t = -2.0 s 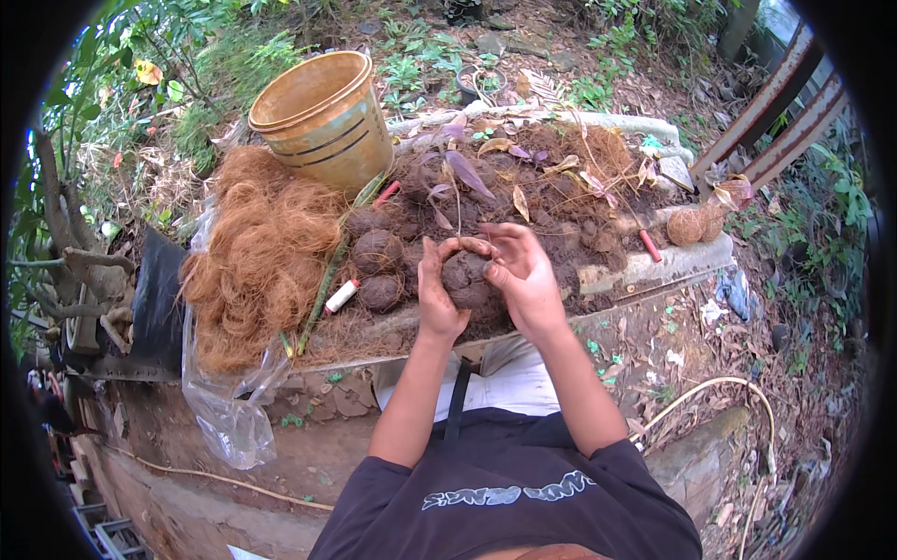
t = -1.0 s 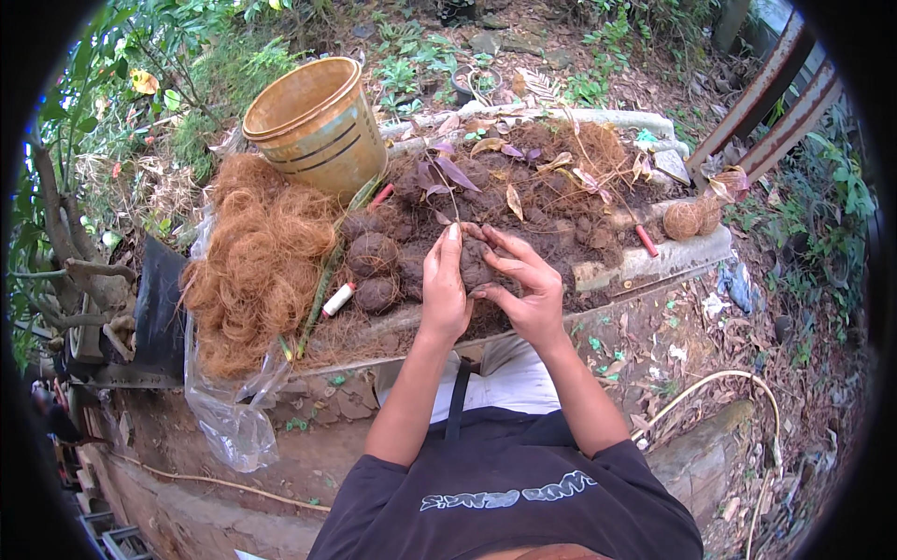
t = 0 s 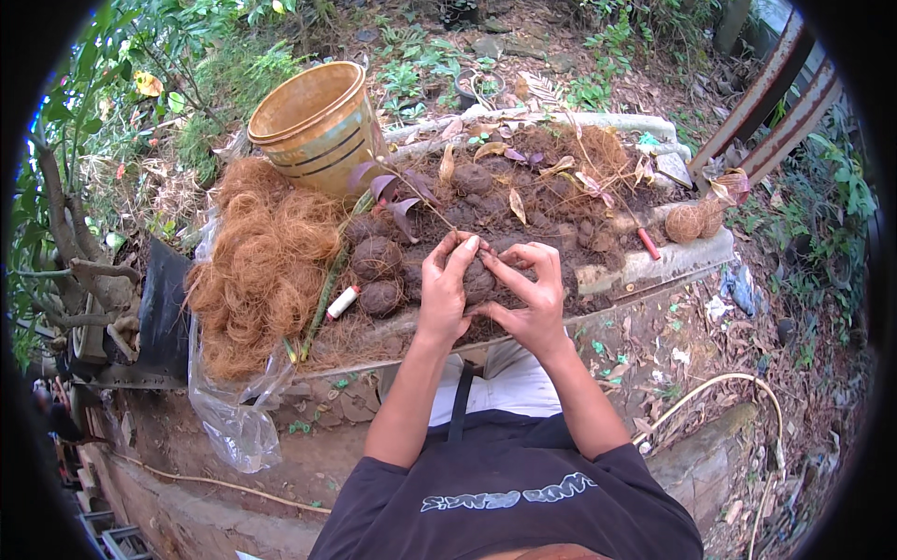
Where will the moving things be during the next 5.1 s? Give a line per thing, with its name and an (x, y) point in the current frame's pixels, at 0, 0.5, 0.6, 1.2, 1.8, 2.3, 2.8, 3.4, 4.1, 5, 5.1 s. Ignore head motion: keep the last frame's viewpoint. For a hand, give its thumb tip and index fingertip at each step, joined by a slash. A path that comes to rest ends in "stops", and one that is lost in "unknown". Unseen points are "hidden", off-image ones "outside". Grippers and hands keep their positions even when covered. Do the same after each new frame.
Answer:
soil ball with purple-leaved plant: (474, 279) (472, 274) (471, 276) (467, 282) (466, 278) (473, 255) (485, 264) (477, 265) (480, 274) (475, 284) (479, 287)
left hand: (471, 240)/(478, 244) (459, 237)/(480, 243) (451, 235)/(473, 239) (440, 229)/(462, 253) (455, 228)/(467, 252) (442, 216)/(472, 222) (472, 226)/(485, 230) (451, 219)/(482, 227) (474, 240)/(483, 231) (445, 240)/(479, 246) (454, 237)/(486, 248)
right hand: (485, 308)/(485, 258) (475, 310)/(482, 256) (475, 310)/(476, 263) (476, 308)/(482, 262) (473, 304)/(495, 222) (479, 282)/(489, 252) (484, 296)/(502, 252) (483, 300)/(501, 250) (506, 286)/(525, 259) (482, 316)/(479, 262) (484, 316)/(482, 264)

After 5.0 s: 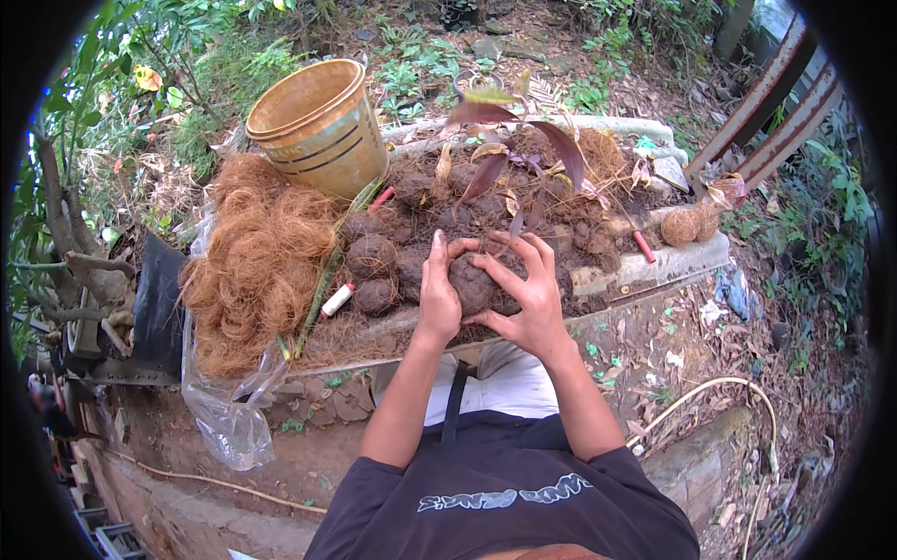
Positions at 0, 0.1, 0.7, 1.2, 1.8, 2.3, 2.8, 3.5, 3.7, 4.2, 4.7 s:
soil ball with purple-leaved plant: (471, 284) (476, 287) (470, 285) (475, 281) (474, 282) (485, 282) (466, 277) (467, 279) (466, 280) (464, 285) (455, 273)
left hand: (443, 239)/(476, 247) (451, 236)/(483, 248) (444, 237)/(471, 241) (455, 235)/(483, 245) (439, 239)/(480, 240) (469, 236)/(494, 240) (447, 230)/(470, 244) (448, 235)/(477, 244) (460, 240)/(473, 248) (462, 252)/(474, 247) (450, 239)/(458, 234)
right hand: (478, 316)/(476, 261) (480, 316)/(478, 264) (472, 313)/(471, 272) (472, 313)/(483, 260) (475, 315)/(474, 275) (483, 308)/(485, 267) (485, 302)/(481, 277) (478, 312)/(479, 263) (473, 308)/(476, 270) (477, 309)/(476, 279) (469, 295)/(472, 266)

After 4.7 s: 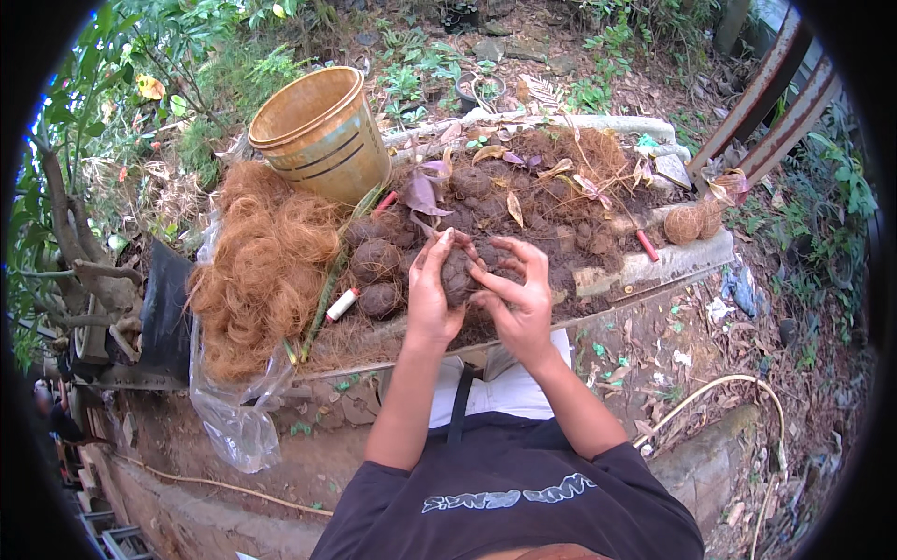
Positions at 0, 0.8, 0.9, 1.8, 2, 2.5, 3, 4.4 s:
soil ball with purple-leaved plant: (455, 276) (445, 277) (435, 274) (419, 280) (421, 284) (414, 284) (410, 280) (414, 286)
left hand: (450, 242)/(458, 237) (468, 268)/(465, 238) (459, 266)/(457, 237) (438, 268)/(432, 259) (441, 273)/(436, 261) (433, 272)/(427, 262) (425, 267)/(422, 257) (433, 274)/(430, 263)
right hand: (471, 297)/(473, 268) (490, 288)/(500, 255) (516, 249)/(520, 226) (513, 208)/(510, 195) (507, 272)/(525, 247) (474, 307)/(458, 282) (460, 310)/(449, 287) (519, 297)/(492, 283)

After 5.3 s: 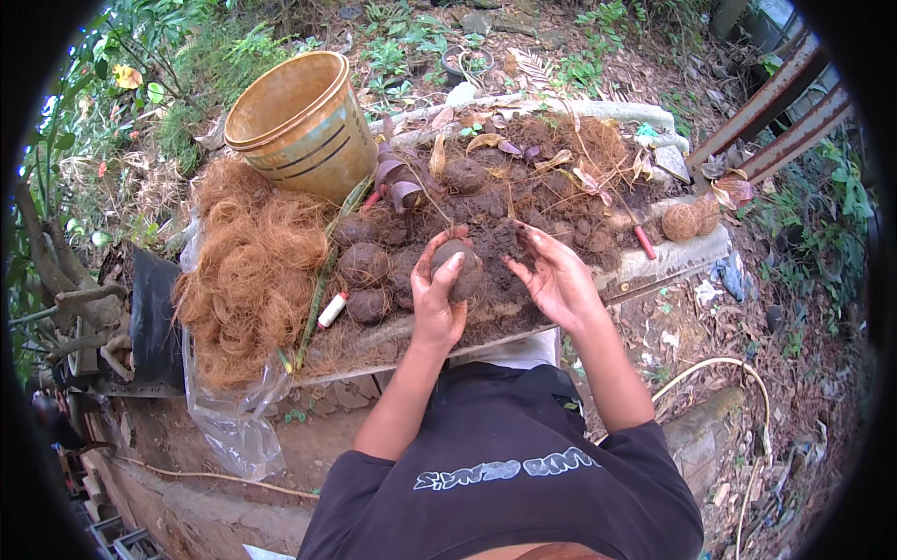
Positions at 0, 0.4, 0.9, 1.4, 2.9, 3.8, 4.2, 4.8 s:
soil ball with purple-leaved plant: (455, 270) (468, 286) (463, 271) (462, 277) (487, 248) (479, 273) (466, 263) (472, 265)
left hand: (456, 261)/(450, 232) (462, 265)/(462, 226) (434, 241)/(465, 221) (447, 251)/(461, 245) (399, 232)/(434, 195) (470, 243)/(479, 225) (438, 228)/(462, 226) (456, 226)/(470, 229)
right hand: (532, 237)/(517, 223) (512, 252)/(500, 229) (488, 283)/(487, 231) (501, 278)/(504, 250) (506, 271)/(504, 227) (492, 256)/(485, 237) (479, 265)/(488, 233) (473, 289)/(473, 263)

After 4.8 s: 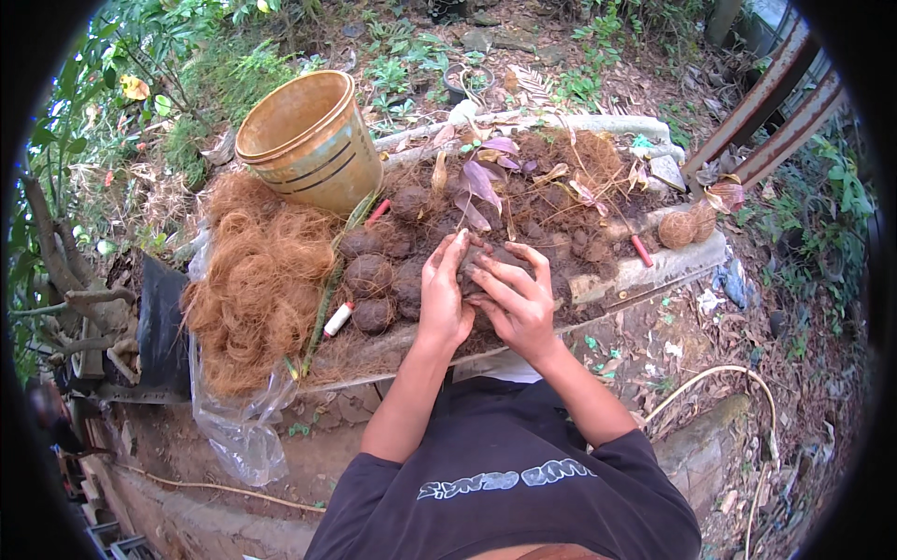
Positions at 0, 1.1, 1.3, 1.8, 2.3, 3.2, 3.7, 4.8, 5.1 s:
soil ball with purple-leaved plant: (472, 276) (468, 276) (460, 274) (465, 272) (446, 280) (418, 293) (418, 286) (441, 282) (441, 263)
left hand: (457, 238)/(470, 242) (464, 234)/(472, 230) (451, 237)/(457, 232) (445, 238)/(465, 226) (432, 252)/(444, 250) (402, 269)/(416, 267) (409, 265)/(418, 261) (428, 253)/(449, 255) (424, 227)/(438, 228)
right hand: (473, 300)/(474, 273) (471, 297)/(471, 263) (467, 296)/(469, 264) (477, 299)/(475, 271) (486, 289)/(491, 280) (507, 223)/(506, 213) (467, 242)/(461, 230) (459, 289)/(474, 247) (463, 291)/(479, 243)

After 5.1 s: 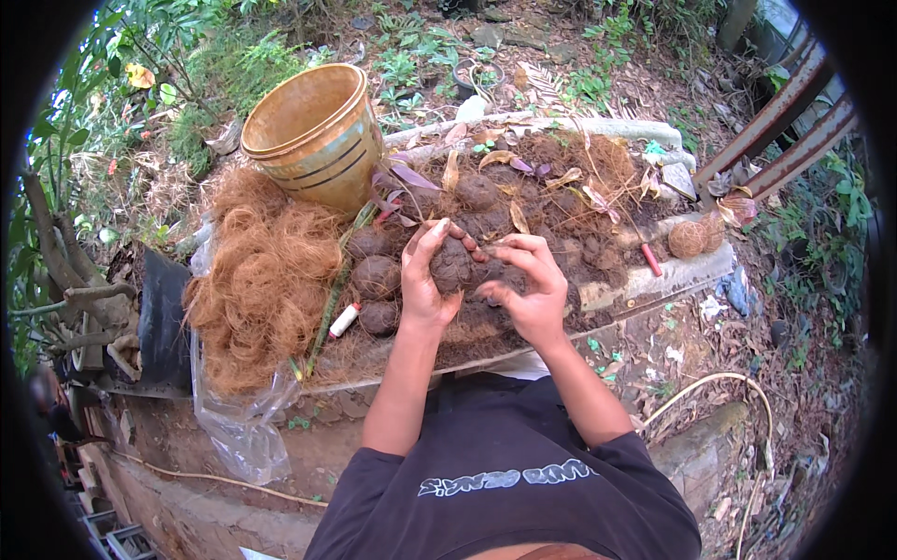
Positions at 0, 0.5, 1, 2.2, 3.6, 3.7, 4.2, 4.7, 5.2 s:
soil ball with purple-leaved plant: (451, 267) (472, 258) (482, 273) (479, 285) (417, 301) (434, 301) (440, 303) (439, 304) (453, 287)
left hand: (435, 230)/(449, 230) (451, 224)/(472, 223) (461, 236)/(481, 233) (472, 237)/(493, 246) (416, 264)/(426, 267) (442, 272)/(443, 271) (447, 272)/(449, 272) (432, 268)/(443, 271) (422, 255)/(453, 251)
right hand: (474, 296)/(491, 248) (477, 291)/(493, 252) (476, 307)/(486, 268) (480, 312)/(483, 272) (478, 299)/(487, 255) (479, 296)/(488, 255) (479, 286)/(482, 254) (500, 255)/(497, 239) (498, 262)/(500, 240)

